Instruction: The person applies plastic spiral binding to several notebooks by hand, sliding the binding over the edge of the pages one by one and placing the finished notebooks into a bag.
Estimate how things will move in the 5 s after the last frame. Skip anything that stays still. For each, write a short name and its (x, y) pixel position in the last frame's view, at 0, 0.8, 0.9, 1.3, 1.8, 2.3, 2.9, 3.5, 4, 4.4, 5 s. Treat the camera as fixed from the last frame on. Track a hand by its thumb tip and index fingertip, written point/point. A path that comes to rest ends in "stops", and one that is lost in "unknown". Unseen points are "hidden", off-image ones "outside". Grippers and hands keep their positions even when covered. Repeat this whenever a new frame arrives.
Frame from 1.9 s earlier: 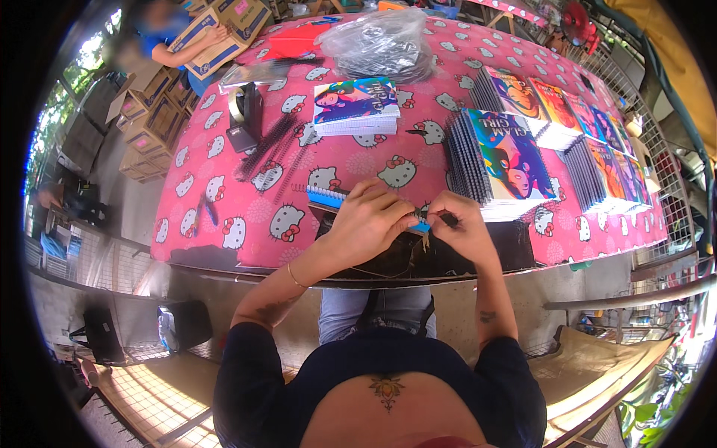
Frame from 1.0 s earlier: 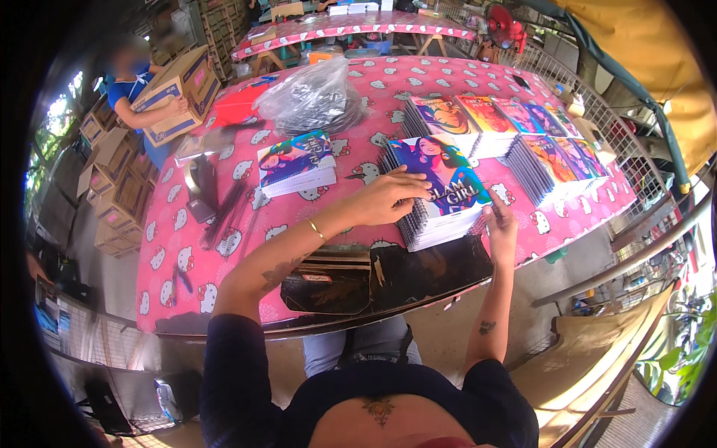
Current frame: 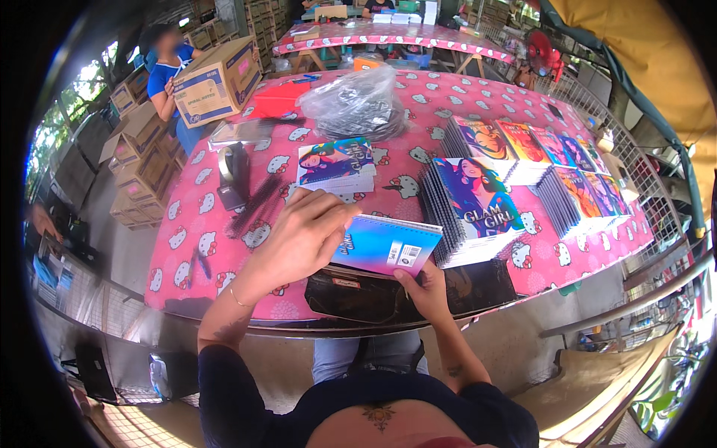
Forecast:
Glam Girl notebook with blue back: (381, 244) (363, 260) (360, 259) (356, 262) (360, 258) (360, 258) (364, 264) stops
black spiral coil: hidden hidden hidden (281, 275) (283, 276) (275, 263) (300, 262) (311, 254) (319, 254) (320, 259) (335, 253)
left hand: (339, 229)/(356, 214) (293, 225)/(287, 209) (289, 210)/(285, 196) (297, 258)/(298, 245) (308, 260)/(303, 253) (317, 261)/(314, 245) (344, 279)/(314, 240) (321, 272)/(315, 250) (348, 297)/(322, 258) (355, 287)/(331, 241) (372, 293)/(349, 246)
right hand: (395, 273)/(397, 259) (390, 269)/(400, 242) (391, 265)/(401, 236) (334, 266)/(331, 247) (324, 253)/(324, 248) (330, 259)/(328, 251) (343, 260)/(343, 254) (341, 262)/(339, 256) (342, 264)/(339, 254) (376, 269)/(367, 255) (370, 267)/(363, 255)

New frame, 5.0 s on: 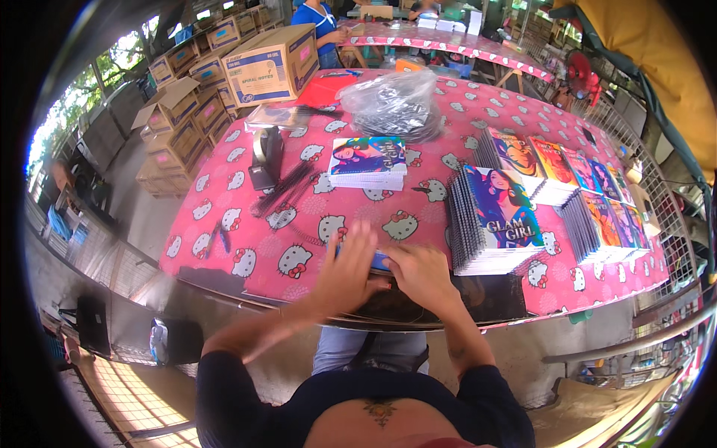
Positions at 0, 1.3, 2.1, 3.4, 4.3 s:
Glam Girl notebook with blue back: (383, 260) (372, 260) (366, 260) (359, 259) (546, 191)
black spiral coil: (356, 244) (346, 245) (356, 249) (360, 253) (576, 185)
left hand: (386, 288)/(371, 239) (388, 300)/(381, 259) (408, 300)/(393, 250) (401, 272)/(399, 262) (532, 161)/(536, 130)
right hand: (389, 262)/(384, 249) (395, 271)/(403, 261) (400, 277)/(400, 266) (413, 268)/(416, 265) (550, 236)/(561, 220)

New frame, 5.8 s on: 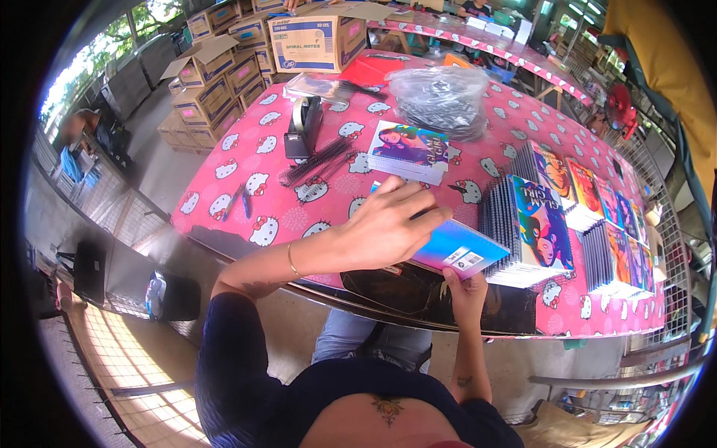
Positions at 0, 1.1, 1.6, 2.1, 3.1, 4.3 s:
Glam Girl notebook with blue back: (439, 235) (427, 267) (426, 266) (420, 259) (427, 250) (424, 245)
black spiral coil: hidden hidden hidden hidden (334, 248) (352, 210)
bunch of black spiral coils: (361, 91) (362, 91) (354, 56) (323, 157) (319, 163) (319, 163)
left hand: (422, 230)/(446, 213) (365, 103)/(366, 91) (366, 63)/(362, 55) (341, 152)/(335, 143) (367, 237)/(368, 229) (395, 246)/(388, 213)
right hand: (443, 273)/(450, 258) (442, 297)/(462, 283) (442, 293)/(461, 278) (441, 278)/(457, 265) (384, 235)/(388, 228) (409, 236)/(406, 229)

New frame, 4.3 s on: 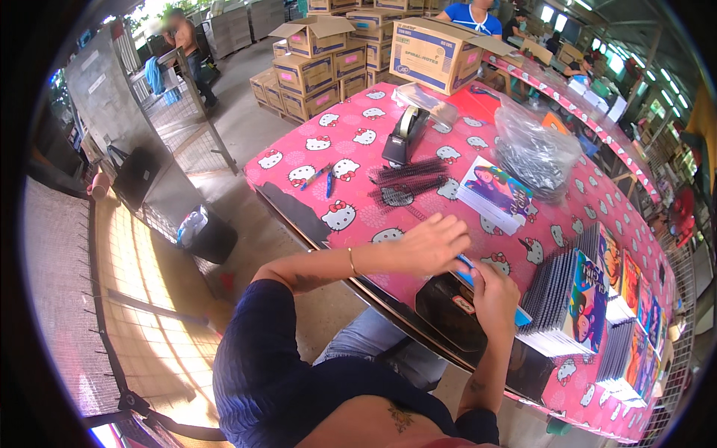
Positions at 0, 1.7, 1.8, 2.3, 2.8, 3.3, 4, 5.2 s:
Glam Girl notebook with blue back: (484, 286) (485, 300) (486, 299) (482, 293) (477, 284) (481, 277) (485, 278) (593, 301)
black spiral coil: (435, 230) (463, 276) (466, 275) (467, 268) (469, 258) (481, 260) (490, 272) (577, 289)
left hand: (460, 277)/(465, 245) (476, 308)/(499, 277) (478, 308)/(499, 275) (460, 335)/(491, 293) (467, 333)/(499, 293) (478, 332)/(507, 292) (493, 307)/(499, 298) (562, 290)/(577, 301)
right hand: (477, 273)/(476, 265) (502, 315)/(516, 305) (500, 315)/(512, 306) (493, 309)/(513, 298) (485, 312)/(487, 301) (481, 309)/(485, 297) (504, 315)/(505, 305) (581, 344)/(597, 333)

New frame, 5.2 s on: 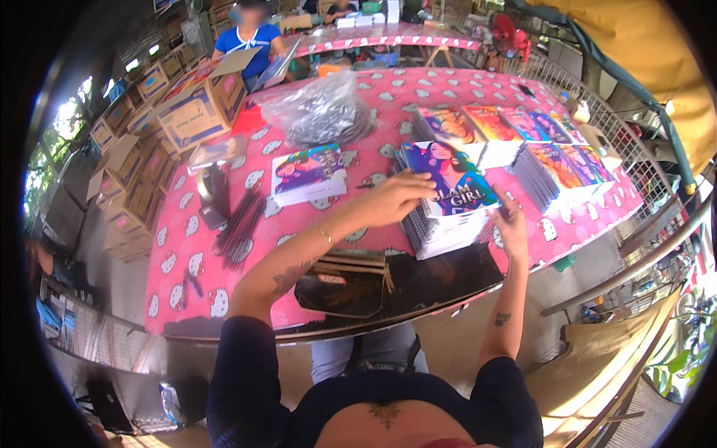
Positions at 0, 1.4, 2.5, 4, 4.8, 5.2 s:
Glam Girl notebook with blue back: (307, 169) (300, 167) (305, 168) (308, 141) (359, 241) (365, 236)
left hand: (414, 195)/(436, 189) (303, 191)/(303, 179) (307, 188)/(309, 180) (292, 151)/(292, 136) (343, 237)/(371, 217) (362, 248)/(383, 230)
right hand: (486, 210)/(493, 188) (387, 275)/(382, 269) (377, 275)/(372, 267) (362, 232)/(358, 217) (377, 260)/(377, 250) (380, 267)/(382, 256)

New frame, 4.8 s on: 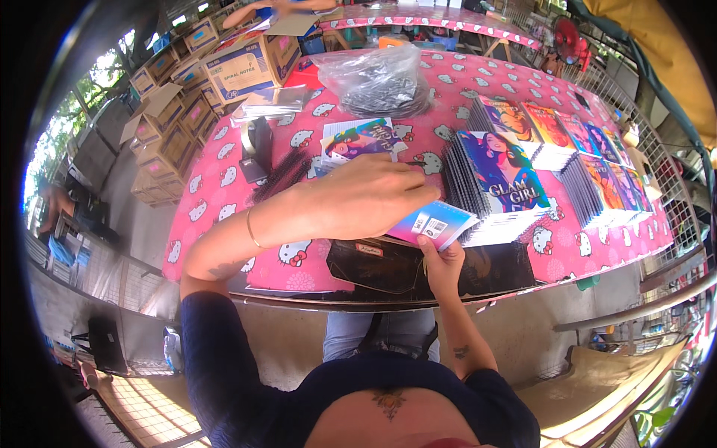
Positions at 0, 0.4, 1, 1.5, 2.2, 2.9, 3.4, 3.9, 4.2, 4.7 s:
Glam Girl notebook with blue back: (409, 215) (415, 211) (368, 230) (405, 246) (409, 233) (393, 232) stops
black spiral coil: hidden hidden hidden hidden (316, 237) (310, 239) (300, 255) (319, 240) (316, 230) (331, 223)
left hand: (396, 208)/(430, 192) (413, 223)/(439, 208) (329, 233)/(317, 211) (302, 181)/(286, 161) (328, 236)/(322, 203) (329, 221)/(324, 200) (331, 236)/(329, 224) (339, 225)/(334, 217) (344, 231)/(338, 219) (367, 233)/(353, 200)
right hand: (420, 239)/(422, 228) (421, 246)/(425, 235) (394, 248)/(411, 223) (433, 260)/(445, 235) (440, 250)/(453, 226) (351, 229)/(350, 217) (351, 232)/(350, 222) (354, 230)/(355, 222) (355, 228)/(352, 220) (376, 225)/(368, 216)

